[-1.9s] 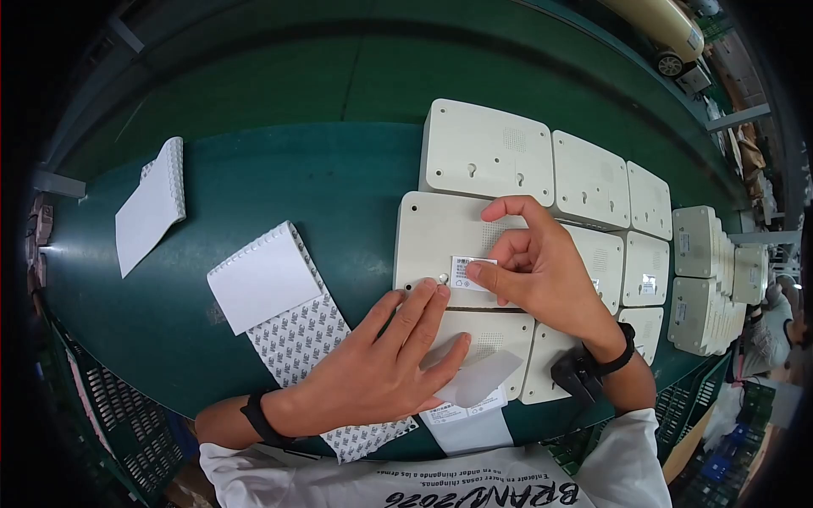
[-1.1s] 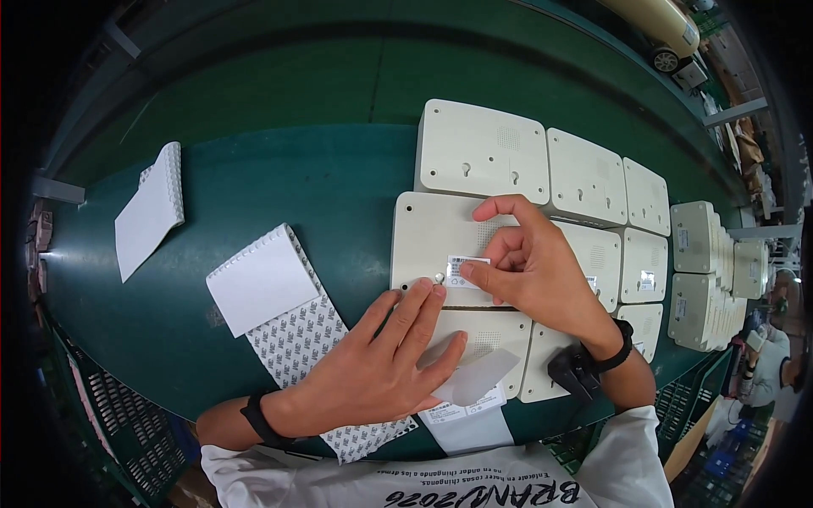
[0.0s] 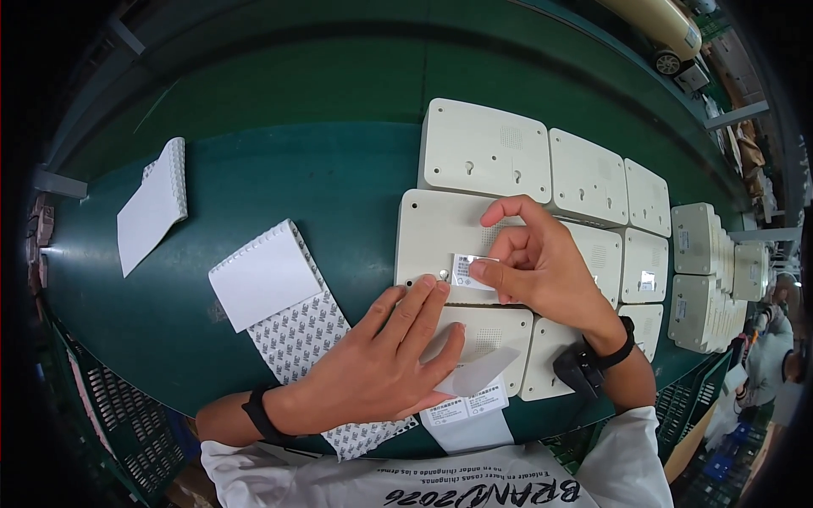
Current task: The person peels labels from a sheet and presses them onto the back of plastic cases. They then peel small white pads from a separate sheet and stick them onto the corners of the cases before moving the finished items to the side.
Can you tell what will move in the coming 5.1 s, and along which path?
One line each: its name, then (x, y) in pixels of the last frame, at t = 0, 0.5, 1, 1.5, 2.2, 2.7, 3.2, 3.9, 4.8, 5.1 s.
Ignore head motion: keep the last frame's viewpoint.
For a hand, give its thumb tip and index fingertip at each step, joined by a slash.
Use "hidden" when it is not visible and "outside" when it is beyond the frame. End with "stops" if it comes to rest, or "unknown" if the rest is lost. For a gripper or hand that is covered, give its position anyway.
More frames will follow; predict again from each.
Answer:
translucent label backing sheet: (466, 401) (467, 401) (468, 401) (468, 400) (476, 398) (447, 369) (524, 373) (505, 366) (418, 331) (417, 326)
small white printed label: (474, 272) (473, 271) (471, 271) (468, 268) (459, 252) hidden hidden hidden (480, 273) (480, 273)
small white printed label: hidden hidden hidden hidden (542, 428) (542, 428) (609, 404) (559, 393) (510, 157) (500, 164)
right hand: (473, 272)/(483, 228) (473, 272)/(483, 229) (470, 272)/(481, 229) (469, 272)/(482, 231) (486, 241)/(497, 218) (546, 286)/(516, 262) (571, 344)/(600, 332) (546, 319)/(559, 316) (501, 143)/(507, 156) (495, 154)/(501, 163)

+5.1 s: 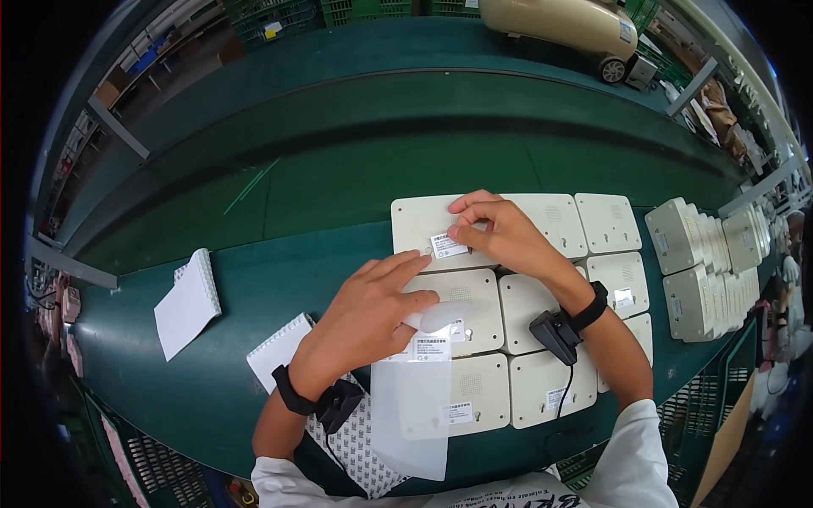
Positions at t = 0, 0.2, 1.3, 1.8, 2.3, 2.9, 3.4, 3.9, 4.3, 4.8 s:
translucent label backing sheet: (413, 381) (414, 382) (413, 385) (413, 385) (413, 384) (410, 385) (424, 332) (447, 331) (457, 329) (453, 324)
small white printed label: (482, 458) (482, 458) (482, 458) (482, 458) (482, 458) (482, 458) (482, 458) (397, 305) (416, 314) (419, 326)
left hand: (398, 321)/(433, 300) (400, 323)/(433, 301) (402, 320)/(433, 300) (400, 322)/(433, 301) (400, 321)/(433, 300) (400, 320)/(432, 300) (387, 253)/(401, 255) (410, 282)/(427, 262) (402, 269)/(434, 276) (395, 257)/(429, 270)
right hand: (453, 232)/(461, 237) (455, 229)/(462, 235) (458, 231)/(463, 236) (456, 232)/(464, 238) (454, 234)/(464, 238) (460, 228)/(468, 211) (452, 238)/(448, 226) (454, 282)/(449, 259) (450, 293)/(447, 280) (450, 323)/(451, 324)

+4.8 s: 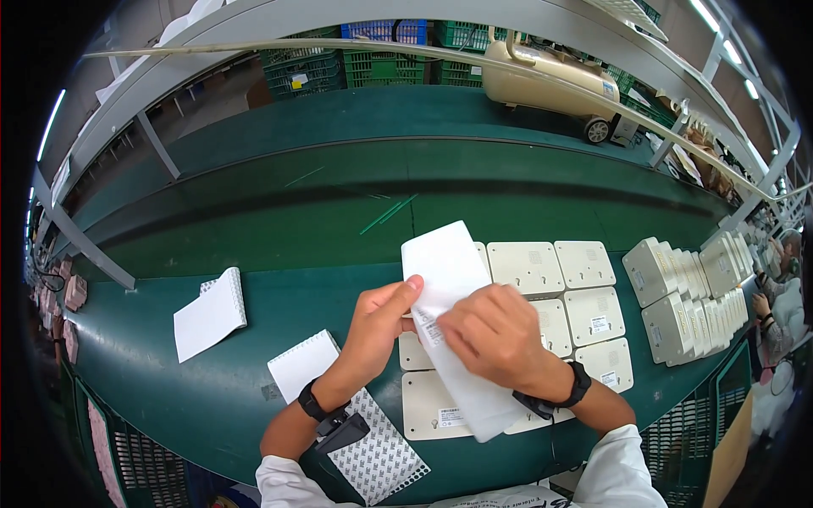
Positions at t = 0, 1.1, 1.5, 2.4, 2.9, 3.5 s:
translucent label backing sheet: (453, 330) (478, 369) stops
small white printed label: (429, 320) (528, 277) (526, 278) stops
left hand: (412, 278)/(435, 292) (504, 317)/(498, 310) stops
right hand: (451, 329)/(452, 326) (533, 271)/(536, 277) (531, 271)/(533, 277) (530, 271)/(530, 278) (529, 272)/(531, 277) (525, 276)/(530, 276)

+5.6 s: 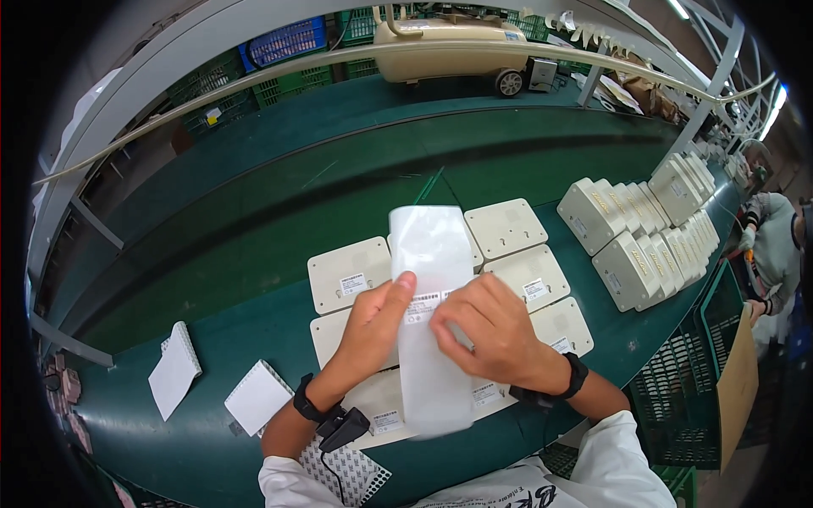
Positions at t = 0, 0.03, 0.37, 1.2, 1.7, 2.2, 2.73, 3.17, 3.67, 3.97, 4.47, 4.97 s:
translucent label backing sheet: (432, 320) (431, 317) (439, 331) (430, 362) (426, 397) stops
small white printed label: (455, 297) (455, 297) (460, 304) (530, 235) (512, 236) stops
left hand: (409, 276)/(432, 300) (407, 274)/(431, 299) (422, 292)/(440, 319) (426, 318)/(437, 302) (443, 366)/(457, 348) stops
right hand: (449, 315)/(448, 307) (447, 326)/(447, 314) (450, 316)/(456, 297) (537, 225)/(536, 232) (512, 227)/(520, 235) (511, 228)/(516, 236) stops

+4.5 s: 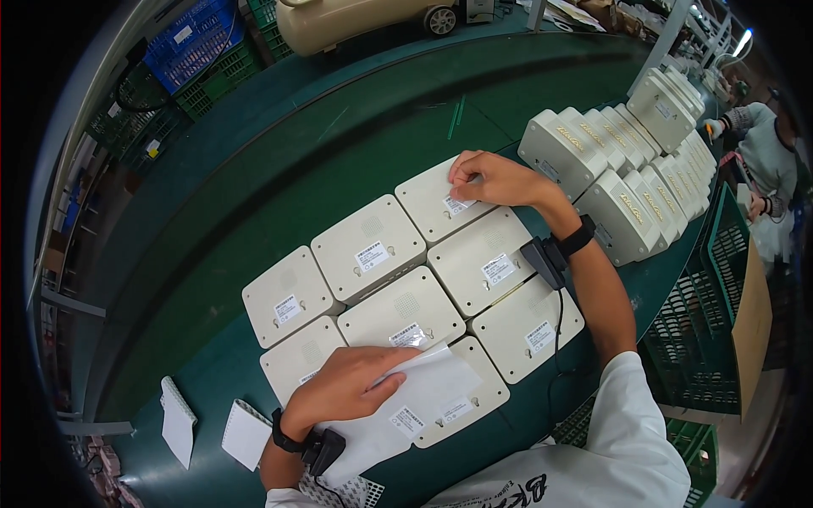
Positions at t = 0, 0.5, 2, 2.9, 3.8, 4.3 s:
left hand: (401, 380)/(415, 353) (399, 380)/(414, 357) (398, 391)/(414, 369) (398, 391)/(414, 370) unknown

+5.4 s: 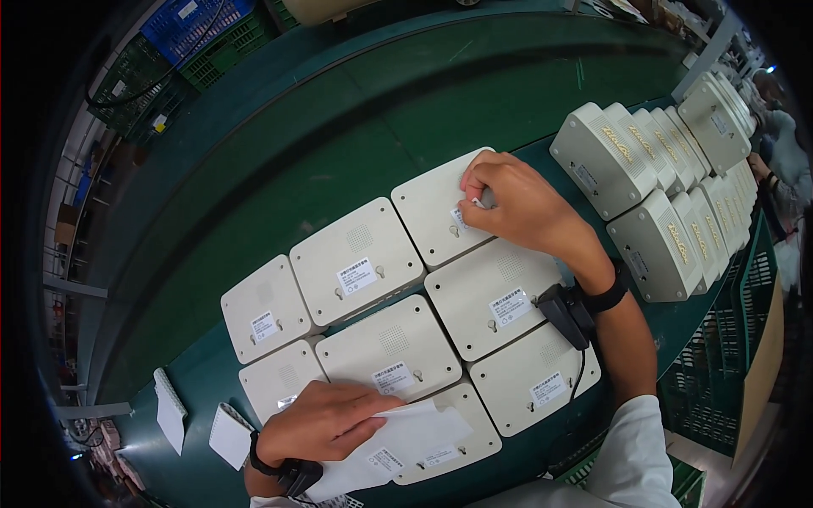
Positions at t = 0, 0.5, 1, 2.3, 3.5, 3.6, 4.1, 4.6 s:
translucent label backing sheet: (386, 448) (385, 439) (381, 433) (231, 414) (231, 414) (231, 414) (231, 414) (237, 407)
left hand: (383, 425)/(404, 403) (387, 416)/(404, 393) (391, 406)/(408, 383) (232, 387)/(205, 363) (313, 400)/(286, 373) (344, 426)/(314, 400) (415, 457)/(386, 442) (225, 434)/(203, 422)
right hand: (468, 209)/(483, 201) (474, 226)/(490, 194) (471, 199)/(486, 149) (368, 299)/(359, 248) (456, 451)/(449, 433) (462, 445)/(454, 429) (527, 401)/(542, 372) (535, 383)/(551, 357)

